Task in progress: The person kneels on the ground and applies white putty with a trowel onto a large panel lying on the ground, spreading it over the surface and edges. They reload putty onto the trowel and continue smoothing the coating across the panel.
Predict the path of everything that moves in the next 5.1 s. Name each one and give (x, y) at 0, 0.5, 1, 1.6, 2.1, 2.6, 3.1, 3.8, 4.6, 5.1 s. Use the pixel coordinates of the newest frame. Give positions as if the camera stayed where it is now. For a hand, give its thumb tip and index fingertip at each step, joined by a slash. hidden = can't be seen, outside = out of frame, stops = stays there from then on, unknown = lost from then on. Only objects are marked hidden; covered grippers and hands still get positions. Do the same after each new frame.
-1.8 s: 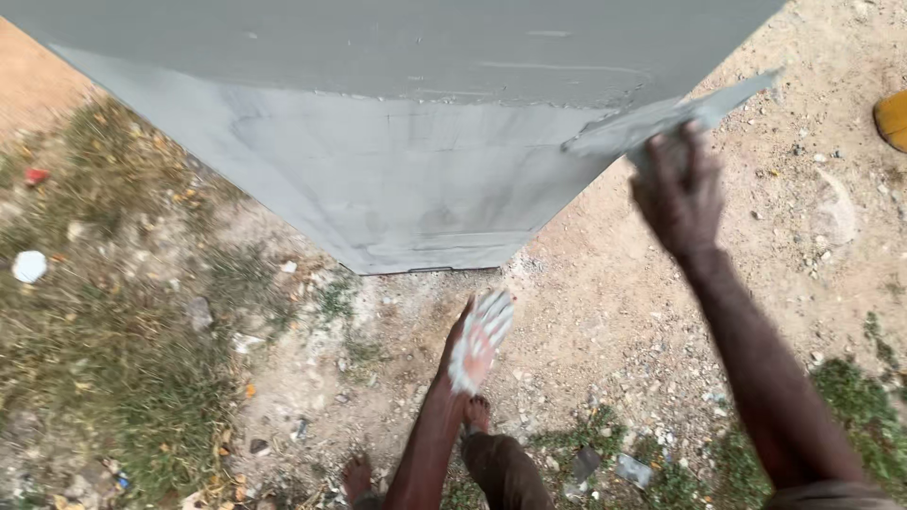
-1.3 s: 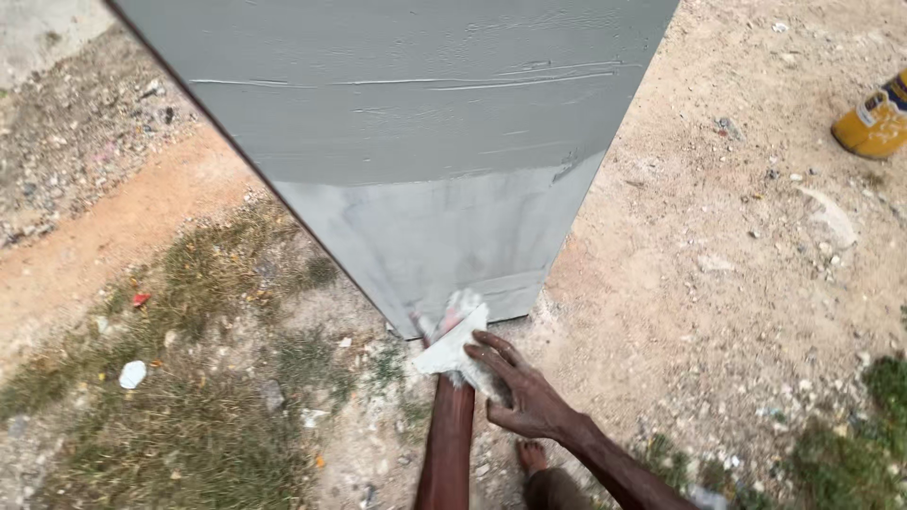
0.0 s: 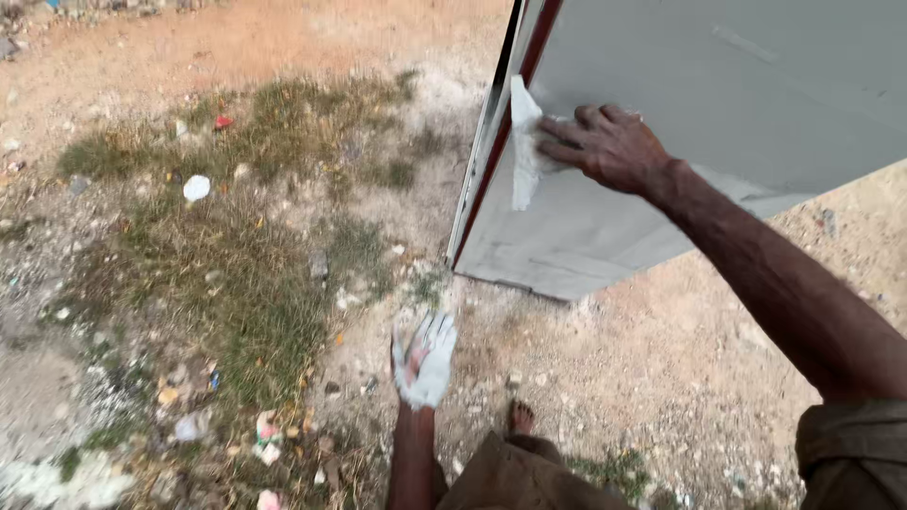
putty-covered wide trowel: (530, 142) (577, 235) (628, 334) outside outside outside outside (621, 308) (545, 340) (551, 134)
left hand: (393, 333)/(432, 313) (397, 281)/(438, 257) (423, 243)/(475, 233) (418, 308)/(453, 290) (416, 329)/(446, 310) (458, 304)/(494, 283) (507, 289)/(541, 272) (555, 259)/(598, 249) (516, 300)/(530, 301) (440, 381)/(457, 371)

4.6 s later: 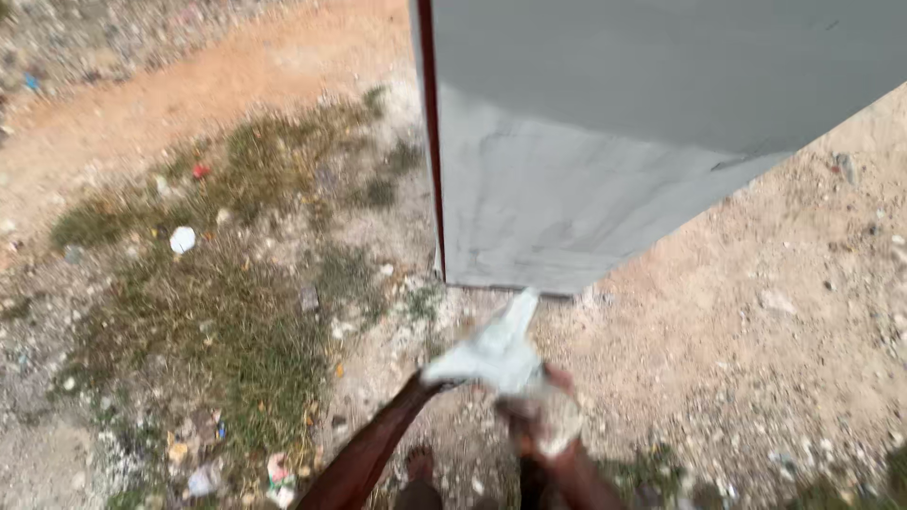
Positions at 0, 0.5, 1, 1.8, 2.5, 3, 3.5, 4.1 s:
putty-covered wide trowel: (507, 361) (475, 138) (556, 149) (672, 164) (705, 232) (514, 332) (563, 302) (547, 34)
left hand: (477, 318)/(500, 314) (422, 410)/(444, 394) (441, 420)/(453, 421) (484, 393)/(489, 393) (569, 306)/(581, 311) (461, 284)/(507, 262) (443, 270)/(493, 264) (374, 358)/(415, 332)
right hand: (556, 361)/(513, 366) (545, 134)/(523, 110) unknown

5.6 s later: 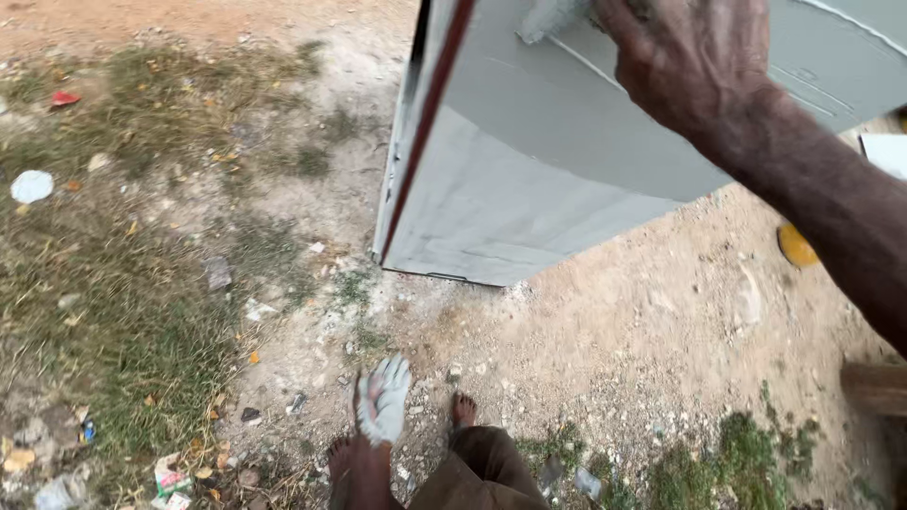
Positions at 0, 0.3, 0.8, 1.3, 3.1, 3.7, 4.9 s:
putty-covered wide trowel: hidden (721, 51) (866, 186) (512, 364) hidden (615, 208) (469, 340)
left hand: (354, 367)/(389, 352) (393, 334)/(422, 324) (573, 259)/(596, 256) (425, 305)/(472, 281) (402, 412)/(413, 409) (425, 398)/(428, 401) (415, 289)/(451, 271)

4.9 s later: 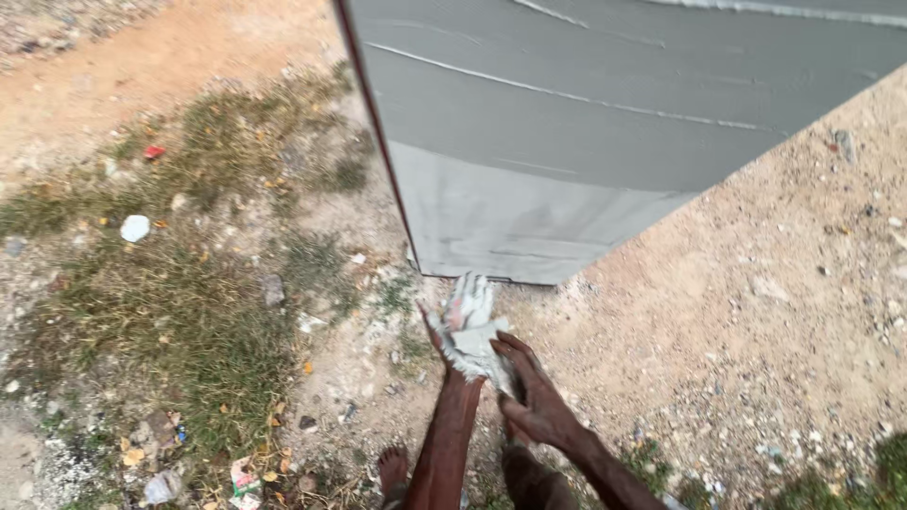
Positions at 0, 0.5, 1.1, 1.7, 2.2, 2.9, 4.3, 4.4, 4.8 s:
putty-covered wide trowel: (486, 351) (527, 330) (498, 85) (482, 91) (470, 95) outside (432, 394) (432, 401) (501, 378)
left hand: (425, 297)/(469, 274) (404, 314)/(442, 300) (352, 394)/(398, 372) (328, 453)/(373, 429) (357, 412)/(398, 389) (514, 324)/(549, 309) (356, 278)/(440, 288) (347, 259)/(428, 259) (382, 267)/(443, 281)
right hand: (512, 401)/(500, 341) (566, 373)/(529, 359) (554, 148)/(534, 73) (527, 53)/(541, 64) (575, 78)/(552, 67) outside/(900, 143) (496, 413)/(445, 416) (495, 419)/(442, 423) (543, 383)/(490, 387)

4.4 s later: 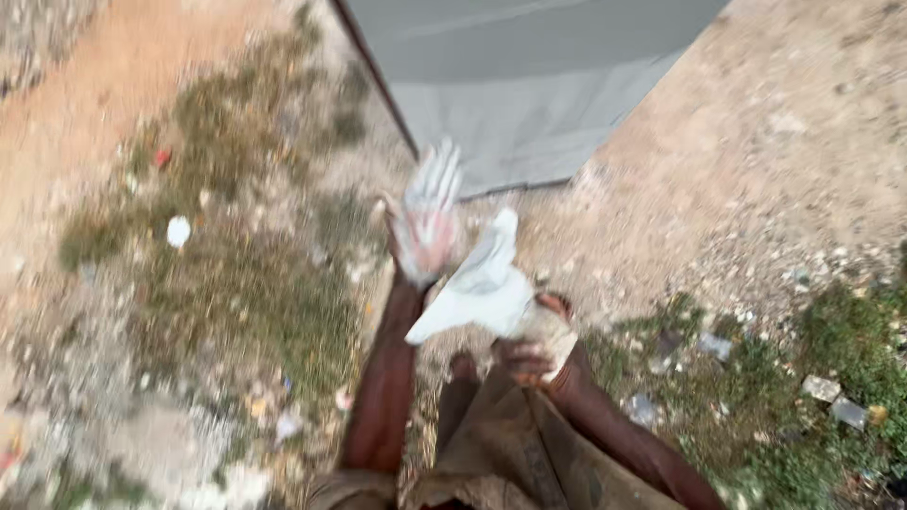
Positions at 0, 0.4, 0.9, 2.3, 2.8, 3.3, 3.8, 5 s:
putty-covered wide trowel: (486, 295) (537, 265) (490, 268) (545, 185) (422, 26) (418, 28) (458, 39) (686, 49)
left hand: (384, 199)/(452, 180) (413, 199)/(467, 198) (433, 261)/(462, 227) (441, 210)/(456, 199) (446, 225)/(461, 209) (449, 230)/(465, 215) (453, 226)/(464, 215) (468, 186)/(489, 172)
right hand: (540, 296)/(499, 308) (574, 261)/(530, 275) (525, 308)/(499, 265) (552, 197)/(536, 187) (511, 50)/(483, 3) (499, 37)/(465, 6) (539, 48)/(508, 32) (675, 105)/(688, 65)

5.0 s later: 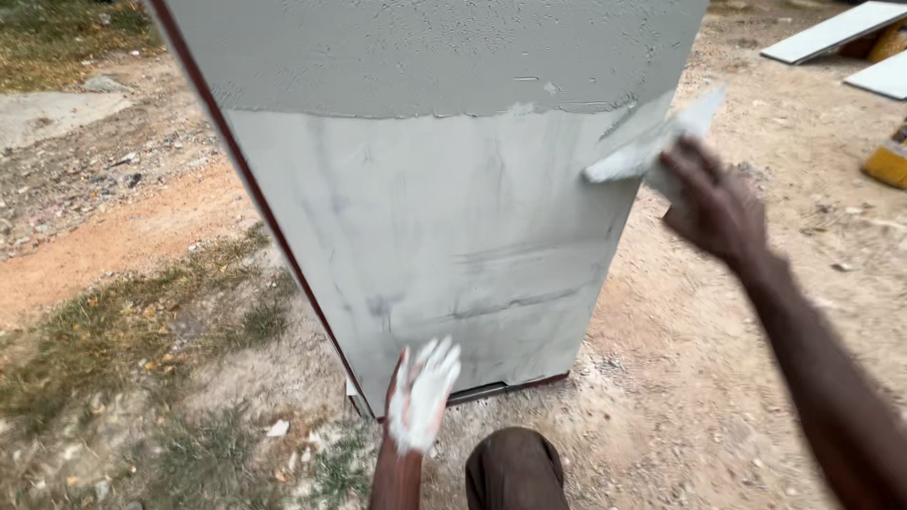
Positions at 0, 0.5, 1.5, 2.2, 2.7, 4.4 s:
putty-covered wide trowel: (659, 147) (392, 363) (577, 132) outside outside (420, 356)
left hand: (401, 350)/(438, 336) (344, 330)/(388, 298) (308, 282)/(288, 266) (317, 252)/(301, 274) (314, 254)/(310, 267) (351, 344)/(412, 304)
right hand: (673, 218)/(671, 161) (436, 417)/(407, 370) (590, 187)/(597, 129) outside outside (472, 391)/(434, 350)

